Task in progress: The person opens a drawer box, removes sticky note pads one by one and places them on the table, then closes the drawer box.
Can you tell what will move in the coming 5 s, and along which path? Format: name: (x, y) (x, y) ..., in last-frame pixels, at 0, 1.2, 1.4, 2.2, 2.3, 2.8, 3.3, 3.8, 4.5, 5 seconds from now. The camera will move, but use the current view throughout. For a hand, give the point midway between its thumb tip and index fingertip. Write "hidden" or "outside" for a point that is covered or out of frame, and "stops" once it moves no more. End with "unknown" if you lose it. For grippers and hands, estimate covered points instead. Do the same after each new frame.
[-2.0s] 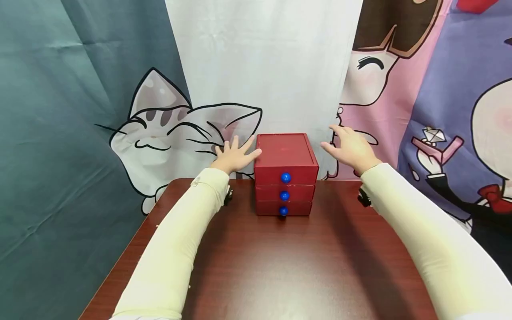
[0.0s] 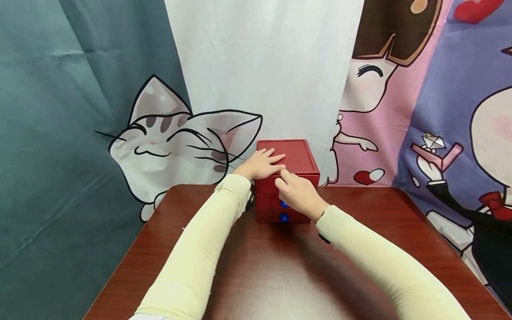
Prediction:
red drawer with blue knob: (288, 182) (289, 194) (289, 195) (291, 202) (291, 202) (292, 206) stops
right hand: (281, 189) (283, 202) (284, 204) (285, 212) (286, 213) (286, 218) (288, 223) (285, 192) (283, 200) (283, 199)

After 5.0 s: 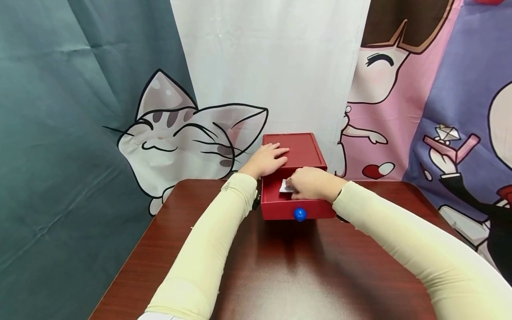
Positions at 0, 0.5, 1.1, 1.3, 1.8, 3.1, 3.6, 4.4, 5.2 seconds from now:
white sticky note pad: (288, 187) (292, 180) (314, 163) (321, 156) (346, 167) hidden (340, 195) stops
right hand: (290, 193) (295, 184) (328, 158) (338, 151) (353, 163) unknown

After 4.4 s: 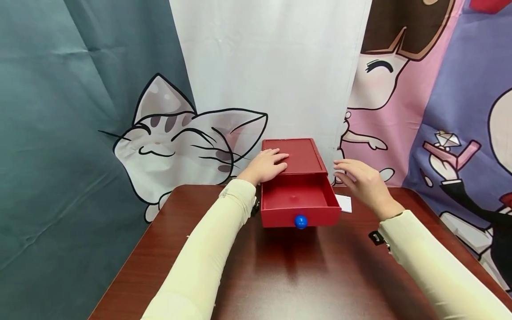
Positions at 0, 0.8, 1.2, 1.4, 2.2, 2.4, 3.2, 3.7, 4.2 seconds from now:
red drawer with blue knob: (301, 211) (300, 212) (300, 209) (299, 206) (297, 200) (296, 195) (294, 187) stops
right hand: (334, 172) (294, 230) (293, 227) (292, 223) (290, 214) (290, 209) (287, 197) (286, 192) (286, 192)

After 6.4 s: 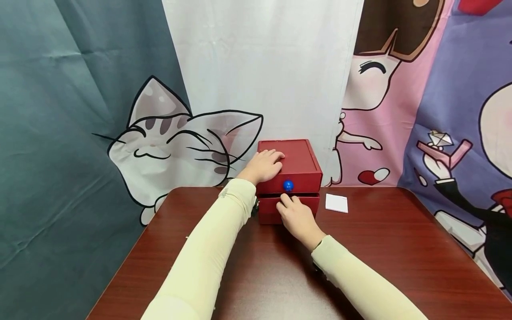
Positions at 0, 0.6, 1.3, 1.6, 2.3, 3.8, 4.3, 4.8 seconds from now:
red drawer with blue knob: (288, 204) (290, 210) (291, 216) (291, 219) (293, 225) stops
right hand: (282, 210) (282, 218) (285, 225) (284, 229) (286, 237) (274, 212) (277, 218) (280, 219)

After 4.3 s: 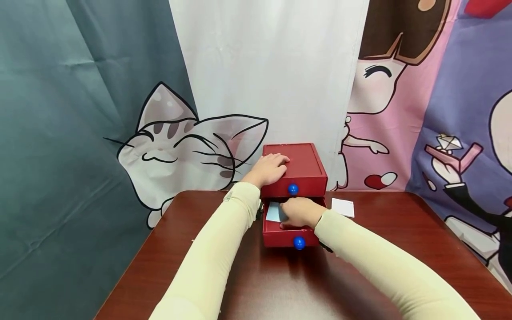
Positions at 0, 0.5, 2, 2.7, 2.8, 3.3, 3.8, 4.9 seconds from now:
light blue sticky note pad: (277, 212) (279, 214) (345, 194) (374, 210) (372, 213) (370, 214) (369, 212) (373, 214)
right hand: (282, 222) (285, 222) (351, 197) (377, 214) (376, 215) (373, 219) (369, 217) (320, 206)

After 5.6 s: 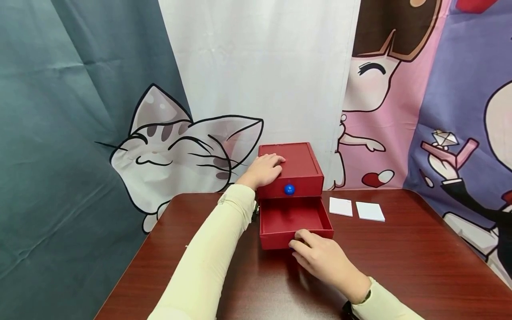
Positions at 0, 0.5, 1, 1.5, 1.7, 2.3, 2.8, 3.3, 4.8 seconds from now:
red drawer with blue knob: (296, 234) (294, 229) (292, 221) (292, 214) (291, 212) (289, 207) stops
right hand: (291, 251) (290, 244) (288, 234) (286, 225) (285, 222) (286, 213) (286, 211) (285, 210) (285, 228)

